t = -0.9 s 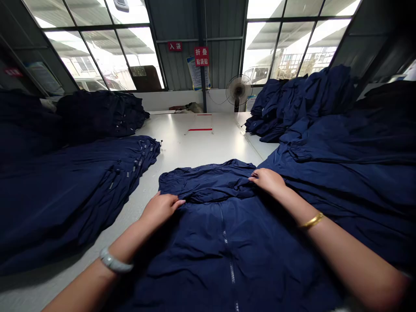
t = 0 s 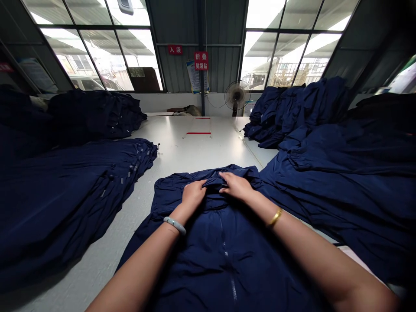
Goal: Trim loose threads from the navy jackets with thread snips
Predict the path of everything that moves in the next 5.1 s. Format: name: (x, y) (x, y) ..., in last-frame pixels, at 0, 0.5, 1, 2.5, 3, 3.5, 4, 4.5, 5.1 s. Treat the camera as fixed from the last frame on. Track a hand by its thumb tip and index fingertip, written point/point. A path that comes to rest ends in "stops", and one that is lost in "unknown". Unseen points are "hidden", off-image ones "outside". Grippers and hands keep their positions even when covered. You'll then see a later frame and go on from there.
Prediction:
navy zip jacket: (223, 238) (226, 241) (225, 228) (226, 205) (223, 205) (220, 205) (223, 204) stops
small thread snips: hidden hidden (255, 181) (192, 196) (188, 198) (188, 214) (188, 214) (195, 220) (195, 217)
left hand: (207, 187)/(208, 180) (212, 209)/(207, 185) (133, 157)/(144, 154) (184, 247)/(183, 215) outside/(191, 252) outside/(197, 273) outside/(195, 290) (186, 300)/(184, 253) (183, 301)/(186, 260)

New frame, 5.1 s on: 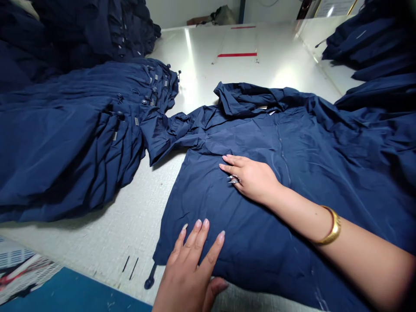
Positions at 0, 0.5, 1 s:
navy zip jacket: (287, 178) (287, 178) (288, 189)
small thread snips: (233, 180) (235, 178) (261, 292)
left hand: (220, 273)/(224, 236) (211, 270)/(192, 227) (176, 265)/(172, 231)
right hand: (234, 178)/(221, 166) (235, 175)/(221, 165) (240, 292)/(243, 265)

